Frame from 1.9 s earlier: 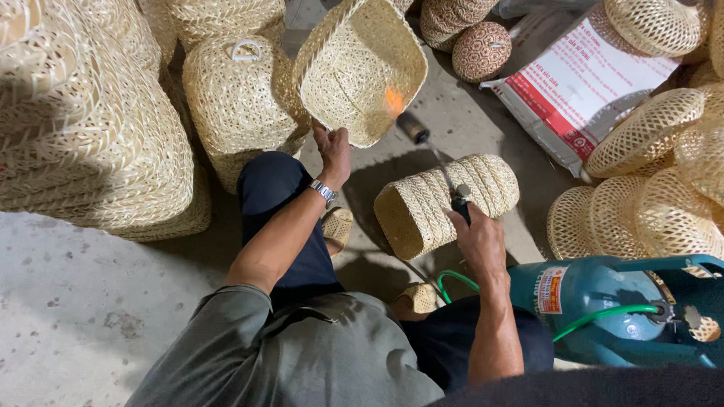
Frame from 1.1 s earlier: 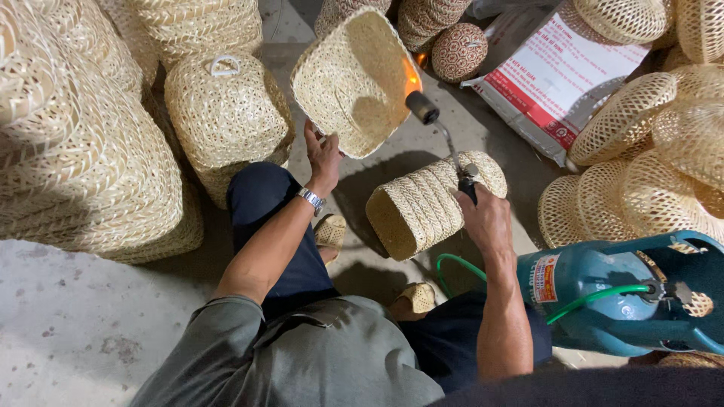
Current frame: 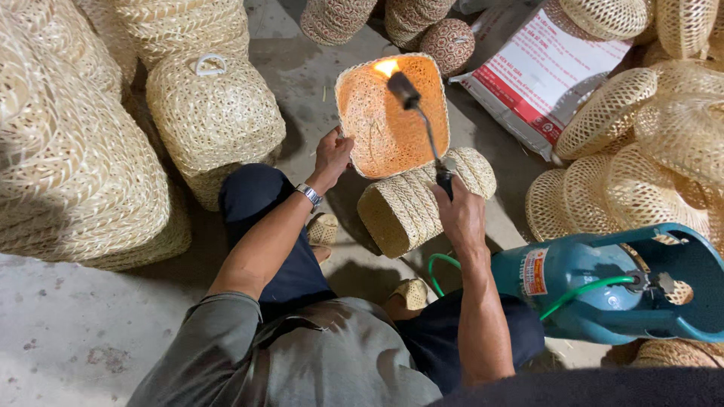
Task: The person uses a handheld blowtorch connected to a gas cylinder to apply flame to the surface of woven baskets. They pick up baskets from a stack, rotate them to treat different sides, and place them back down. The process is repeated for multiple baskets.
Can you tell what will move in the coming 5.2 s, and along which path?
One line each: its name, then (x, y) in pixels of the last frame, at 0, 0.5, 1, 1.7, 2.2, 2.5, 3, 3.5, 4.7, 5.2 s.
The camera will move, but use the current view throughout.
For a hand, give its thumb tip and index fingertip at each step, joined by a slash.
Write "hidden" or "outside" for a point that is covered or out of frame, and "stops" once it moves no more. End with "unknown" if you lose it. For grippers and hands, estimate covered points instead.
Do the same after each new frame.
handheld gas blowtorch: (429, 130) (467, 178) (411, 128) (463, 148) (498, 178) (513, 167) (414, 176) (550, 192) (497, 184) (499, 173)
square woven basket with white loop: (391, 115) (380, 96) (386, 120) (377, 130) (399, 122) (397, 135) (392, 143) (364, 64) (203, 98) (191, 97)
left hand: (352, 137)/(350, 129) (339, 119)/(337, 115) (344, 119)/(335, 120) (326, 113)/(329, 88) (366, 162)/(348, 130) (363, 191)/(349, 131) (374, 200)/(355, 146) (287, 108)/(321, 125) (213, 47)/(198, 41) (187, 57)/(180, 62)
right hand: (431, 186)/(446, 188) (469, 223)/(470, 232) (424, 179)/(432, 191) (472, 211)/(471, 219) (498, 231)/(493, 244) (498, 225)/(497, 229) (428, 212)/(437, 212) (525, 244)/(516, 261) (491, 241)/(487, 251) (490, 231)/(483, 242)

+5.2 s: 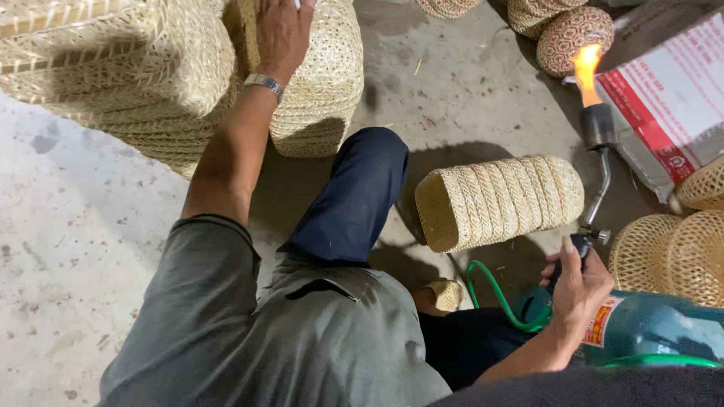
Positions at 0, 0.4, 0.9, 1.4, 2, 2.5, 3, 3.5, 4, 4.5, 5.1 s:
handheld gas blowtorch: (603, 184) (647, 219) (651, 217) (633, 197) (634, 195) (624, 186) (622, 197) (525, 188) (513, 181) (530, 182) (508, 154)
square woven basket with white loop: hidden hidden hidden hidden hidden hidden hidden hidden hidden (416, 217) (424, 183)
square woven basket: hidden hidden hidden hidden hidden hidden hidden hidden hidden (434, 222) (455, 191)
nested stack of small woven baskets: (499, 201) (499, 201) (499, 201) (499, 201) (499, 201) (498, 202) (502, 203) (507, 194) (507, 188) (528, 186) (524, 202)
right hand: (570, 246)/(557, 255) (597, 264)/(586, 275) (597, 261)/(580, 272) (581, 244)/(567, 248) (579, 246)/(567, 249) (572, 236)/(560, 241) (571, 241)/(558, 248) (484, 225)/(508, 233) (468, 209)/(492, 220) (487, 212)/(506, 223) (455, 197)/(479, 213)

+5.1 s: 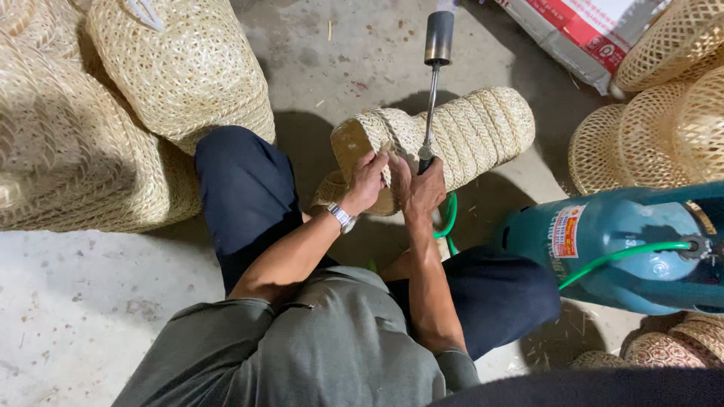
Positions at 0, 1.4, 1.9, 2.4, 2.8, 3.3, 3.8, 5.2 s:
handheld gas blowtorch: (432, 99) (465, 114) (496, 105) (495, 113) (466, 115) (454, 124) (479, 112) (470, 86)
square woven basket with white loop: (364, 156) (347, 65) (351, 54) (339, 8) outside (346, 11) (340, 4) (360, 57)
square woven basket: (396, 153) (380, 186) stops
left hand: (386, 153)/(388, 162) (288, 17)/(285, 47) (274, 11)/(280, 11) (260, 1)/outside (263, 8)/outside (267, 8)/(290, 7) (255, 6)/(282, 3) (324, 31)/(322, 57)
right hand: (397, 159)/(427, 166) (503, 182)/(511, 190) (517, 174)/(527, 192) (513, 179)/(518, 193) (488, 183)/(494, 191) (480, 184)/(487, 191) (489, 180)/(491, 195) (493, 146)/(500, 168)

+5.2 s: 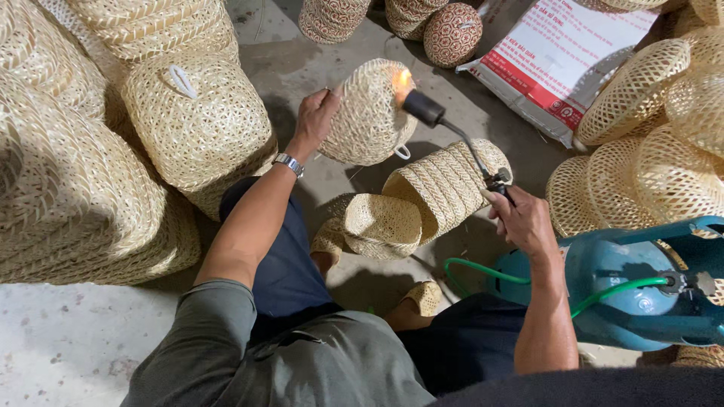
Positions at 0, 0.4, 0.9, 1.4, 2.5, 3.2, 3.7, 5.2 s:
handheld gas blowtorch: (465, 140) (449, 149) (468, 153) (428, 147) (492, 148) (490, 107) (485, 106) (490, 122)
square woven basket with white loop: (366, 112) (366, 101) (363, 98) (353, 110) (370, 94) (370, 84) (380, 95) (404, 185)
left hand: (336, 90)/(331, 111) (342, 93)/(338, 109) (323, 88)/(331, 101) (329, 96)/(339, 94) (360, 107)/(342, 114) (366, 152)/(364, 154) (373, 162)/(373, 164) (363, 150)/(350, 156)
right hand: (488, 192)/(494, 212) (472, 197)/(480, 212) (476, 198)/(481, 212) (451, 200)/(462, 212) (509, 196)/(513, 217) (502, 153)/(516, 171) (491, 150)/(509, 159) (480, 179)/(495, 188)

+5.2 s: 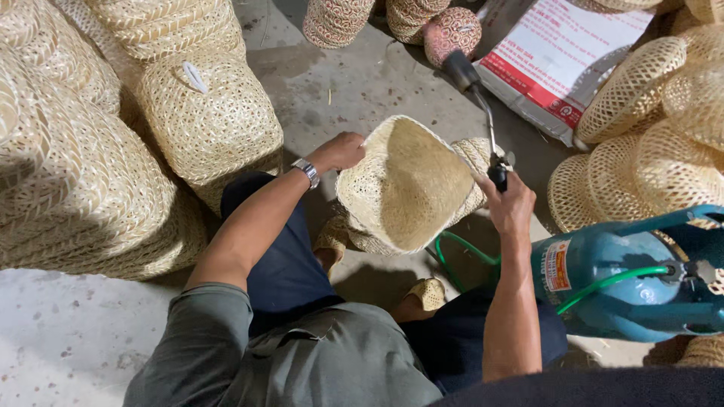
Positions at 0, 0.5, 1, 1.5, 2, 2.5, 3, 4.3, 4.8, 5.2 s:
handheld gas blowtorch: (489, 119) (444, 150) (435, 150) (413, 143) (427, 155) (442, 145) (415, 149) (472, 161) (429, 133) (446, 130)
square woven basket with white loop: (404, 183) (394, 142) (391, 130) (394, 106) (374, 78) (362, 67) (374, 75) (379, 93) (396, 118) (397, 114)
left hand: (364, 148)/(351, 154) (348, 145)/(342, 138) (348, 144)/(345, 144) (354, 136)/(351, 128) (342, 127)/(339, 110) (338, 125)/(325, 107) (345, 123)/(334, 116) (329, 96)/(328, 88) (348, 112)/(343, 110) (346, 113)/(343, 106)
right hand: (479, 176)/(494, 185) (443, 204)/(458, 208) (436, 204)/(450, 206) (414, 191)/(427, 193) (433, 199)/(449, 199) (445, 200)/(459, 203) (426, 189)/(441, 190) (477, 207)/(487, 218) (440, 181)/(454, 179) (451, 190)/(465, 191)

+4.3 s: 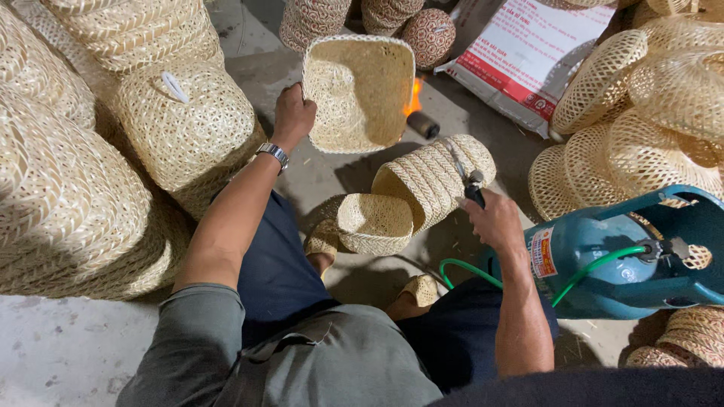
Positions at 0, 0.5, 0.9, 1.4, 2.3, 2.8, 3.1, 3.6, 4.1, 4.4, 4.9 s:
handheld gas blowtorch: (452, 156) (409, 131) (426, 127) (539, 142) (492, 156) (480, 162) (472, 162) (500, 148) (511, 158) (506, 160) (477, 155)
square woven basket with white loop: (358, 94) (376, 119) (376, 114) (358, 94) (167, 127) (172, 106) (182, 112) (177, 125) (171, 108) stops
square woven basket: (374, 224) (374, 224) (374, 224) (374, 224) (374, 224) (374, 224) (374, 224) (374, 224) (371, 219) (365, 228) (356, 178)
left hand: (307, 100)/(306, 91) (328, 115)/(322, 113) (326, 116)/(322, 109) (312, 67)/(310, 58) (196, 138)/(126, 102) (166, 65)/(161, 74) (201, 79)/(185, 84) (212, 103)/(170, 81) (375, 233)/(363, 217) (350, 239)/(343, 247) (323, 191)/(320, 176)
right hand: (461, 200)/(472, 210) (423, 177)/(437, 174) (435, 185)/(448, 185) (514, 200)/(511, 217) (488, 217)/(486, 232) (476, 224)/(475, 236) (470, 221)/(469, 230) (488, 209)/(484, 215) (491, 211)/(488, 223) (488, 213)/(486, 225) (470, 207)/(471, 219)

